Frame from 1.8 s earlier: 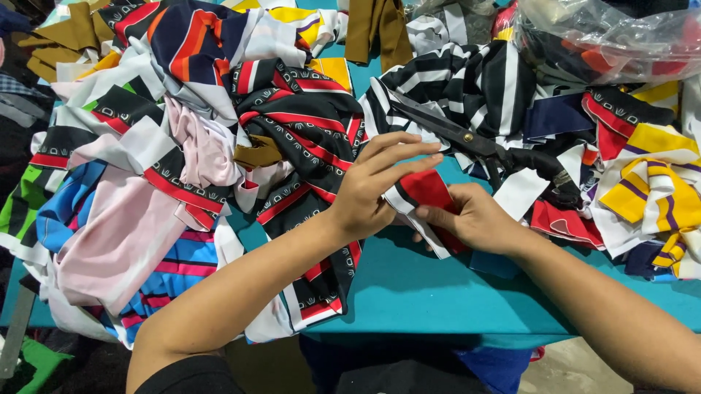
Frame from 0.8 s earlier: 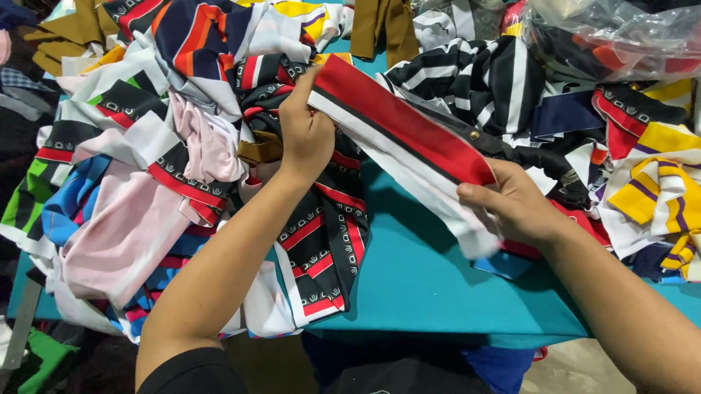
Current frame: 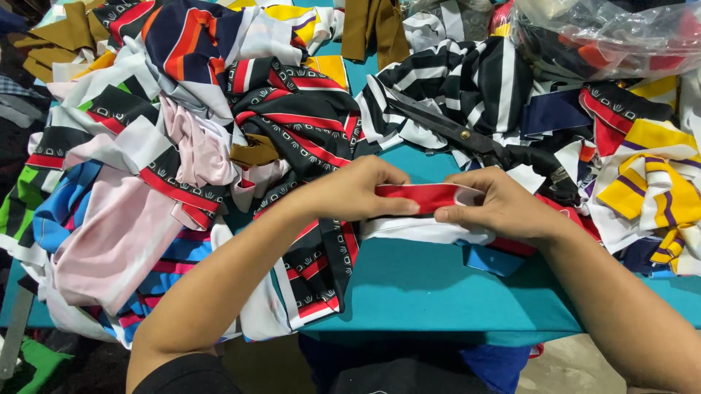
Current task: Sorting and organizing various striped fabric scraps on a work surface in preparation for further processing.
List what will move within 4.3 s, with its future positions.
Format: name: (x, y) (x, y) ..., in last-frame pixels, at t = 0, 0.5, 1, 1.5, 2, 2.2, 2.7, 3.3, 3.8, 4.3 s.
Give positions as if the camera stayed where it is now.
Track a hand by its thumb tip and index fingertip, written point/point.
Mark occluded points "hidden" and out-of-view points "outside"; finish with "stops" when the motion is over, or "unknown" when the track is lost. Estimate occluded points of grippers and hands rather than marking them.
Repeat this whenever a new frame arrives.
red, black and white fabric strip: (425, 208) (430, 209) (403, 237) (395, 222) (384, 204) (383, 209) (400, 224) (393, 229) stops
left hand: (414, 211)/(420, 207) (427, 220)/(432, 183) (414, 233)/(402, 230) (401, 212)/(409, 199) (394, 163)/(405, 159) (400, 177)/(411, 171) (426, 195)/(431, 184) (428, 204)/(429, 181) (426, 206)/(431, 190) (429, 199)/(426, 197)
right hand: (441, 219)/(433, 213) (432, 210)/(426, 217) (419, 220)/(419, 227) (430, 220)/(424, 201) (441, 174)/(437, 175) (442, 175)/(435, 176) (437, 183)/(429, 181) (425, 206)/(414, 198) (434, 213)/(422, 169) (434, 209)/(416, 176)

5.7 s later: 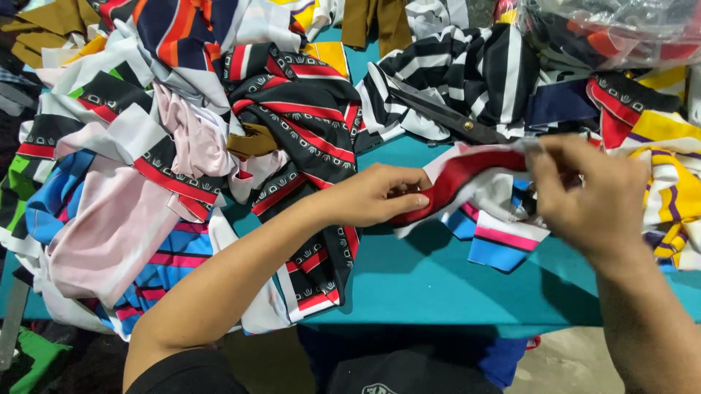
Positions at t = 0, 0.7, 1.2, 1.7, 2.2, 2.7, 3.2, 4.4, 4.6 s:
red, black and white fabric strip: (460, 175) (488, 179) (461, 177) (480, 169) (501, 161) (396, 188) (428, 182) stops
left hand: (425, 203)/(430, 202) (390, 195)/(385, 205) (369, 203)/(371, 181) (383, 206)/(382, 197) (412, 194)/(435, 191) (383, 147)/(385, 147) (397, 186)/(402, 164) (386, 177)/(388, 171) (390, 181)/(391, 162)
right hand: (534, 157)/(532, 155) (595, 140)/(596, 137) (568, 152)/(568, 152) (586, 137)/(589, 138) (577, 129)/(580, 141) (411, 165)/(412, 174) (455, 210)/(460, 179) (486, 184)/(470, 179) (483, 186)/(467, 163)

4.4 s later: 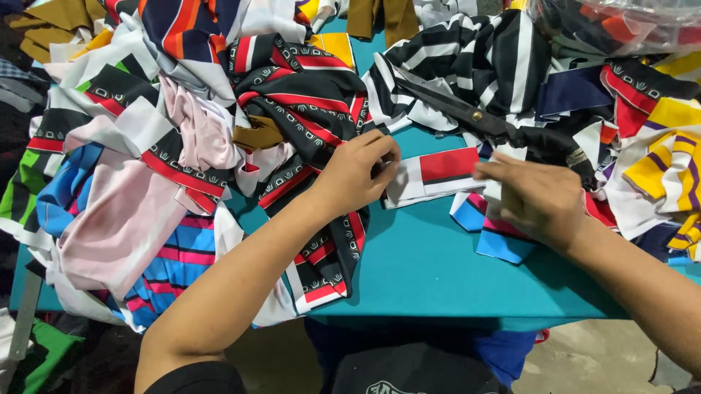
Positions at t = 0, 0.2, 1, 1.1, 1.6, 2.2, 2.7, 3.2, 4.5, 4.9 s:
red, black and white fabric strip: (436, 175) (437, 175) (430, 179) (433, 179) (433, 180) (447, 174) (446, 169) (447, 167) (441, 165) (420, 182)
left hand: (396, 169)/(397, 162) (399, 173)/(400, 154) (391, 176)/(400, 158) (389, 176)/(400, 156) (397, 176)/(402, 169) (418, 216)/(427, 208) (429, 210)/(425, 207) (434, 216)/(433, 209) (436, 192)/(432, 189) (418, 163)/(409, 159)
right hand: (498, 174)/(482, 169) (495, 177)/(478, 153) (465, 152)/(468, 136) (473, 147)/(480, 131) (467, 173)/(482, 178) (477, 156)/(480, 138) (473, 147)/(472, 136) (468, 148)/(471, 141) (460, 155)/(465, 147) (436, 181)/(433, 167)

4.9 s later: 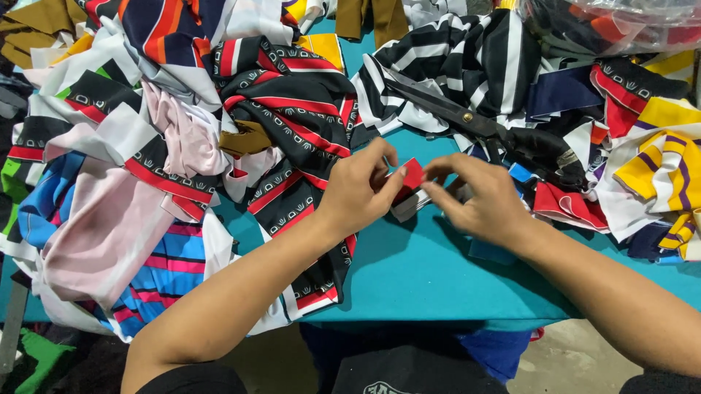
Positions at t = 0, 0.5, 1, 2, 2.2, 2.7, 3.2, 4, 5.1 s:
red, black and white fabric strip: (409, 188) (413, 188) (406, 192) (419, 190) (421, 192) (420, 195) (417, 180) (415, 181) (426, 180)
left hand: (406, 169)/(397, 165) (393, 195)/(398, 198) (390, 180)/(406, 163) (415, 197)/(426, 159) (416, 205)/(423, 149) (405, 181)/(407, 159) (404, 170)/(407, 164) (407, 171)/(408, 165) (421, 199)/(418, 162)
right hand: (424, 186)/(421, 172) (433, 178)/(434, 169) (422, 189)/(425, 183) (435, 178)/(430, 171) (435, 179)/(432, 169) (433, 182)/(428, 172) (440, 183)/(426, 147) (426, 201)/(418, 141) (436, 181)/(428, 173)

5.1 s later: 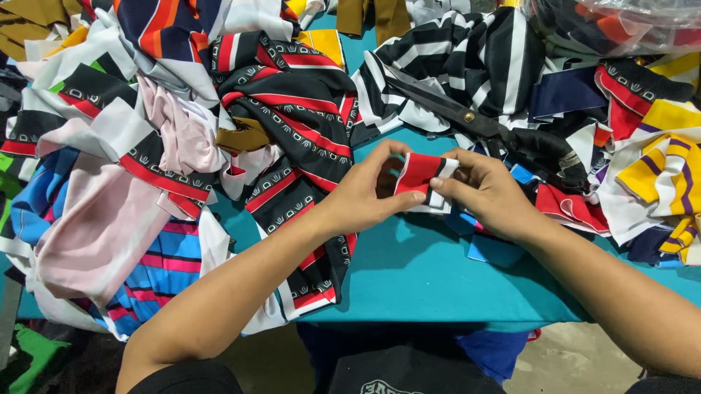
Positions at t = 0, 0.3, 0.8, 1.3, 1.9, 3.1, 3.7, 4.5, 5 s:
left hand: (420, 200)/(417, 163) (420, 193)/(426, 146) (420, 197)/(422, 189) (417, 192)/(415, 152) (417, 178)/(421, 171) (407, 177)/(413, 173) (420, 193)/(420, 174) (418, 187)/(421, 175) (423, 187)/(427, 185)
right hand: (435, 181)/(427, 174) (435, 173)/(423, 164) (434, 164)/(420, 166) (438, 165)/(427, 163) (437, 172)/(425, 166) (453, 184)/(419, 178) (431, 190)/(422, 173) (435, 193)/(423, 179) (439, 188)/(428, 171)

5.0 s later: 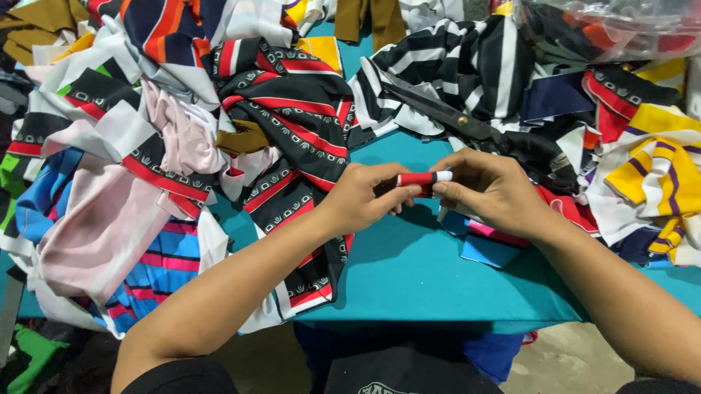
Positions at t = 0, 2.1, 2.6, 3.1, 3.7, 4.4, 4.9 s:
navy blue fabric strip: (554, 96) (554, 96) (554, 96) (554, 96) (554, 96) (516, 112) (441, 173)
clear plastic bag of scraps: (607, 30) (607, 30) (619, 33) (635, 37) stops
left hand: (418, 187)/(421, 185) (505, 121)/(500, 124) (506, 123)/(500, 125) (508, 126)/(497, 129) (520, 134)/(547, 113) (472, 130)/(466, 134) (405, 247)/(396, 242)

